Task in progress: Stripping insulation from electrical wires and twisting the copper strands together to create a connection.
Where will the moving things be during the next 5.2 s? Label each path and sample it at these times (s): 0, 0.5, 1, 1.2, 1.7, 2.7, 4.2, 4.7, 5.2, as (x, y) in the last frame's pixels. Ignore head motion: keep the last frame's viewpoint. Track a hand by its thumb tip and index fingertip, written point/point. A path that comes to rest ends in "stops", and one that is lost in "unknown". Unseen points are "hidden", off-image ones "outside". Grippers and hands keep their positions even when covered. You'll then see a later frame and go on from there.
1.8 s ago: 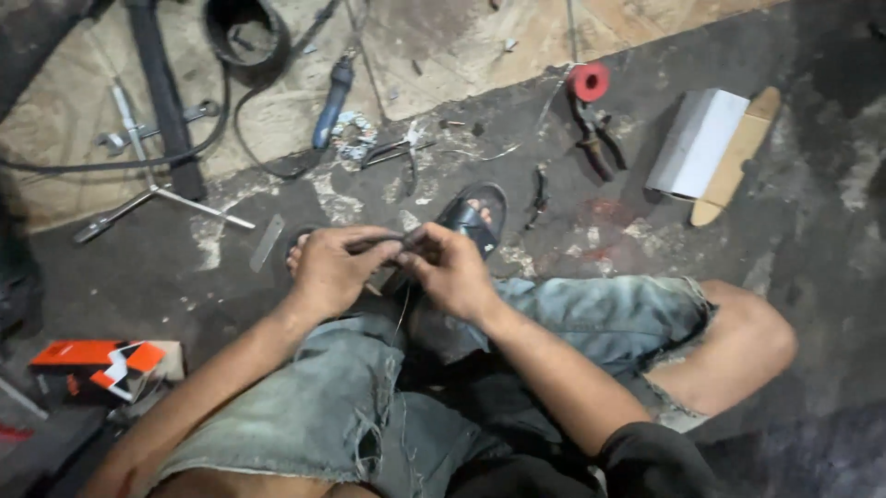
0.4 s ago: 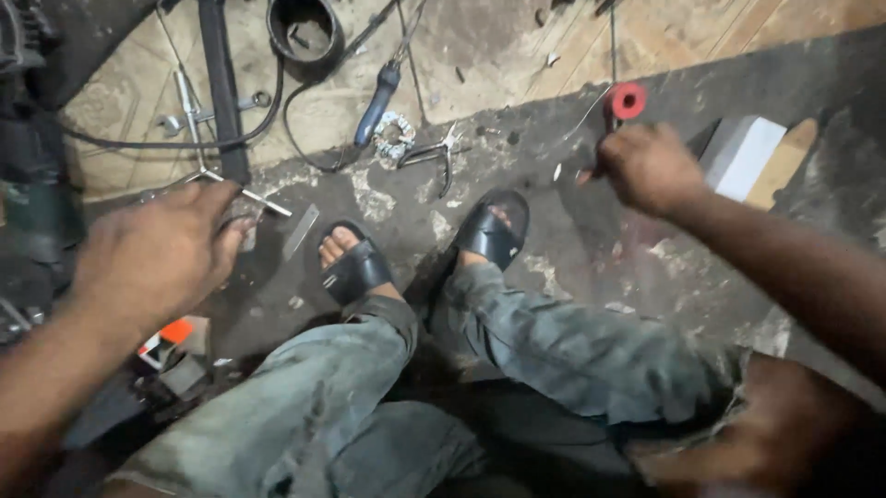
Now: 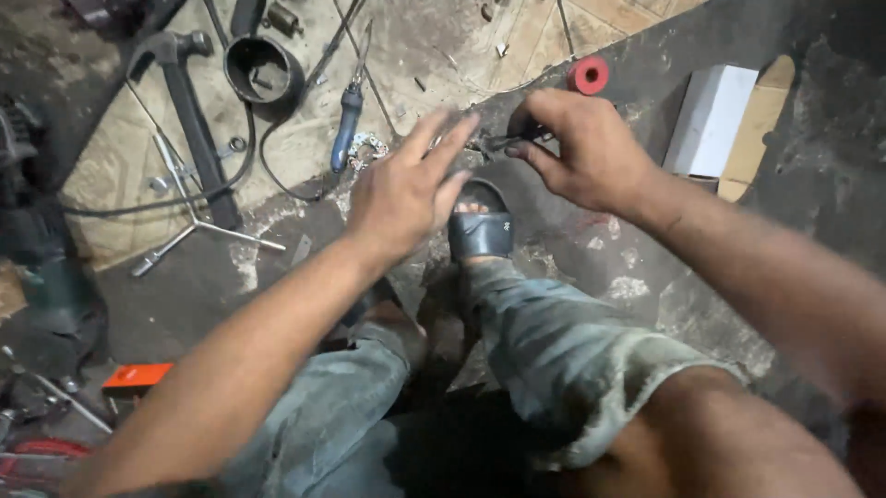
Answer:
small black carbon brush holder with copper leads: (509, 138) (453, 139) (473, 129) (477, 121) (473, 132) (478, 122) (477, 114) (480, 111) (484, 108)
blue-handled soldering iron: (350, 113) (350, 113) (350, 113) (355, 106) (401, 112) (419, 131) (435, 166) stops
left hand: (462, 176)/(471, 122) (440, 140)/(441, 136) (429, 116)/(423, 114) (367, 118)/(331, 104) (429, 123)/(418, 118) (421, 163)/(395, 120) (429, 183)/(424, 185) (431, 185)/(423, 176) (430, 187)/(417, 170)
right hand: (525, 151)/(525, 128) (458, 158)/(457, 135) (469, 136)/(473, 130) (473, 134)/(478, 113) (455, 145)/(465, 114) (474, 129)/(479, 119) (477, 123)/(479, 111) (479, 118)/(484, 107) (483, 114)/(495, 92)

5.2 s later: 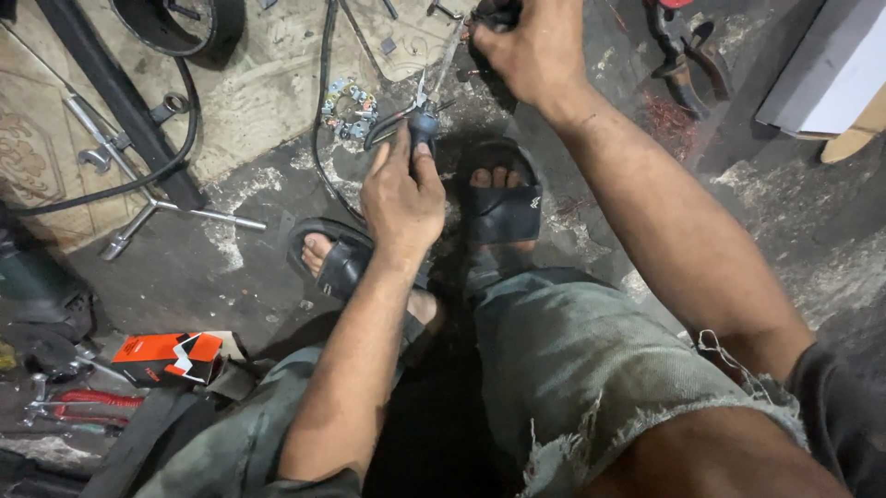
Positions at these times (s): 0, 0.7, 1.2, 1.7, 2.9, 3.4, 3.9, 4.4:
small black carbon brush holder with copper leads: (487, 17) (479, 21) (473, 26) (479, 22) (469, 25) (472, 31) stops
blue-handled soldering iron: (422, 125) (415, 128) (413, 127) (415, 127) (406, 135) (382, 127) (353, 116) (353, 116)
left hand: (420, 151)/(401, 122) (415, 150)/(392, 116) (416, 149)/(395, 119) (419, 149)/(397, 119) (420, 150)/(413, 133) (416, 49)/(403, 3) (435, 1)/(437, 26) (420, 37)/outside
right hand: (487, 27)/outside (491, 46)/outside (473, 36)/(477, 13) (485, 35)/(489, 15) (488, 41)/(486, 34) (487, 44)/(483, 32) (480, 40)/(487, 39) (483, 53)/(485, 42)

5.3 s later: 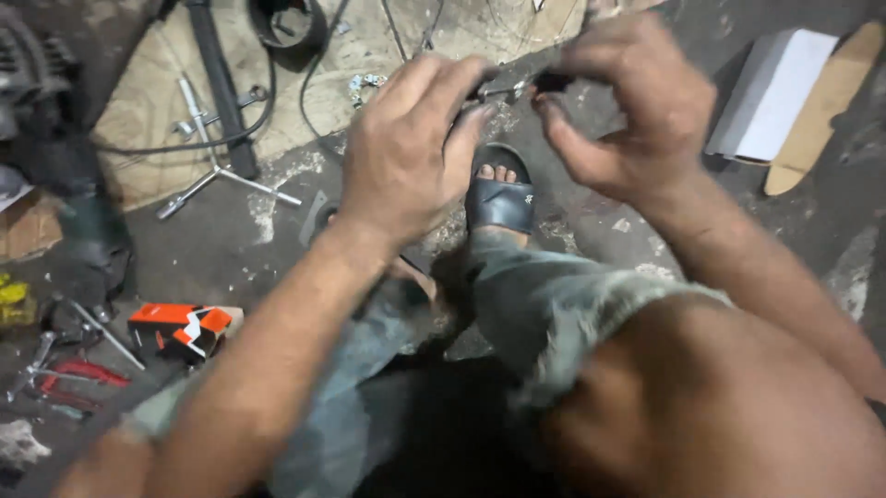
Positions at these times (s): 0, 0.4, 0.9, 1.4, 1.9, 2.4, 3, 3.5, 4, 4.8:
small black carbon brush holder with copper leads: (540, 86) outside (641, 456) (626, 261) (645, 266) (612, 294) (603, 357) (574, 369) (569, 376) (559, 363)
small metal wire cutters: (446, 91) (446, 91) (446, 91) (446, 91) (460, 82) (549, 340) outside outside outside (607, 455)
left hand: (482, 112)/(490, 62) outside outside (441, 110)/(413, 78) (442, 107)/(431, 76) (500, 331)/(501, 318) (540, 343)/(540, 306) (527, 361)/(536, 306) (520, 372)/(534, 318) (521, 376)/(515, 330)
right hand: (548, 101)/(563, 57) (856, 368)/outside (654, 424)/(671, 404) (627, 270)/(626, 264) (646, 270)/(656, 261) (603, 310)/(629, 293) (603, 373)/(621, 350) (576, 384)/(579, 367) (570, 390)/(575, 380) (550, 375)/(571, 388)

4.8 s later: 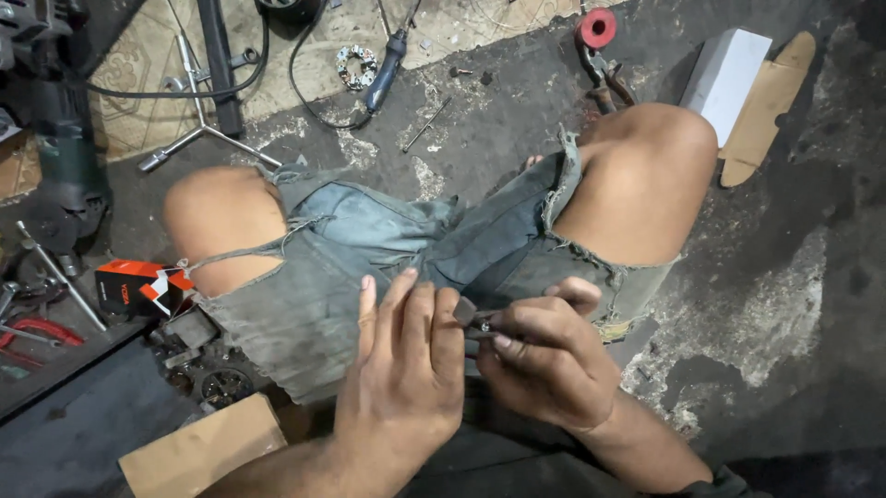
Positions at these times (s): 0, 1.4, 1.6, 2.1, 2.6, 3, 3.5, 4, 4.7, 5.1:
small black carbon brush holder with copper leads: (491, 329) (471, 318) (468, 308) (464, 303) (457, 285) (470, 292) (467, 290) (458, 290) (414, 263) (428, 264)
small metal wire cutters: (472, 326) (446, 317) (445, 308) (441, 304) (431, 291) (369, 295) (382, 292) (393, 311) (375, 309) (379, 311)
left hand: (456, 342)/(450, 292) (428, 316)/(434, 290) (428, 312)/(433, 286) (426, 321)/(432, 282) (413, 318)/(419, 283) (422, 312)/(422, 264) (444, 304)/(444, 289) (442, 311)/(437, 298) (401, 329)/(409, 314) (407, 327)/(408, 316)
right hand: (484, 343)/(499, 350) (469, 335)/(469, 343) (467, 325)/(479, 328) (468, 312)/(479, 328) (458, 305)/(469, 289) (481, 319)/(491, 271) (486, 314)/(486, 271) (479, 309)/(502, 244) (441, 292)/(429, 289) (440, 294)/(431, 292)

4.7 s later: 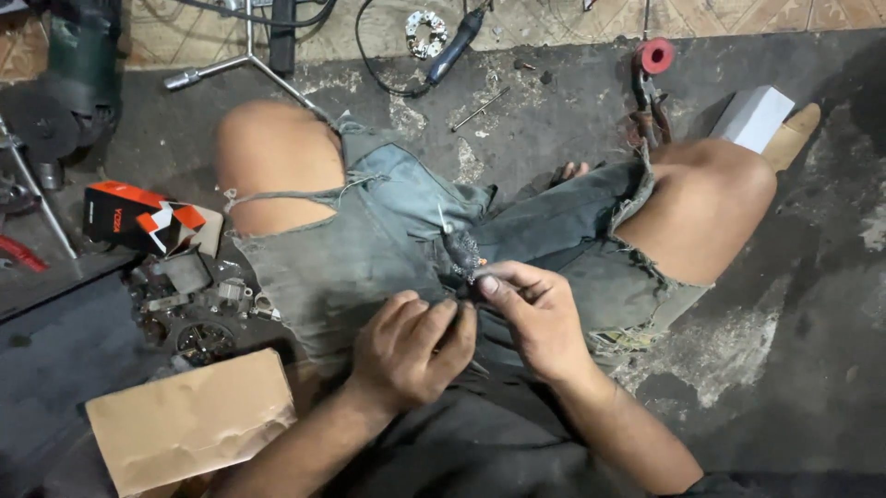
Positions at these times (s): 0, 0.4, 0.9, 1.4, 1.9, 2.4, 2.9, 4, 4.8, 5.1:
small black carbon brush holder with copper leads: (464, 252) (478, 255) (501, 280) (515, 347) (549, 286) (604, 300) (561, 288) (511, 288) (564, 293) (552, 311)
small metal wire cutters: (462, 300) (458, 302) (474, 325) (462, 353) (466, 131) (483, 176) stops
thin bare copper wire: hidden hidden hidden hidden hidden hidden (450, 166) (520, 241) (489, 292) (456, 356)
left hand: (459, 320)/(470, 306) (459, 318)/(466, 308) (466, 341)/(481, 324) (450, 353)/(470, 342) (481, 145)/(466, 126) (389, 70)/(389, 78) (422, 138)/(415, 135) (539, 299)/(521, 260) (422, 278)/(407, 267) (480, 277)/(500, 254)
right hand: (488, 287)/(474, 280) (485, 288)/(476, 284) (509, 306)/(533, 248) (516, 356)/(509, 342) (543, 294)/(544, 290) (596, 307)/(610, 312) (538, 297)/(547, 274) (517, 309)/(521, 303) (554, 312)/(569, 297) (562, 326)/(566, 318)

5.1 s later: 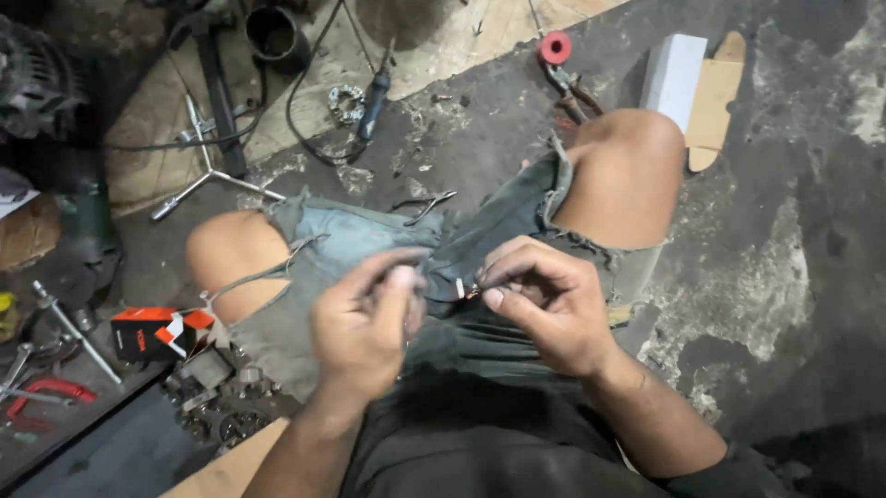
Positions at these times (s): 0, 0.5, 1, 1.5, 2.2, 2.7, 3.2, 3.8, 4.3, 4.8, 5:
small black carbon brush holder with copper leads: (478, 288) (473, 292) (477, 291) (486, 281) (492, 274) (468, 325) (466, 337) (469, 326) (461, 322) stops
thin bare copper wire: (404, 353) (446, 298) (443, 295) (442, 285) (414, 288) (426, 321) (440, 357) (447, 352) (422, 423) (422, 411) (424, 413)
left hand: (405, 279)/(416, 255) (425, 312)/(445, 285) (427, 307)/(440, 279) (415, 308)/(428, 278) (375, 313)/(387, 294) (446, 338)/(464, 308) (434, 340)/(450, 323) (437, 334)/(449, 320) (436, 329)/(443, 318) (433, 336)/(442, 320) (436, 337)/(442, 320)
right hand: (492, 299)/(491, 290) (487, 307)/(485, 287) (487, 307)/(485, 276) (494, 294)/(500, 280) (502, 287)/(504, 272) (486, 338)/(483, 325) (471, 352)/(479, 336) (478, 343)/(482, 328) (471, 337)/(475, 309) (469, 341)/(469, 317) (469, 341)/(468, 318)

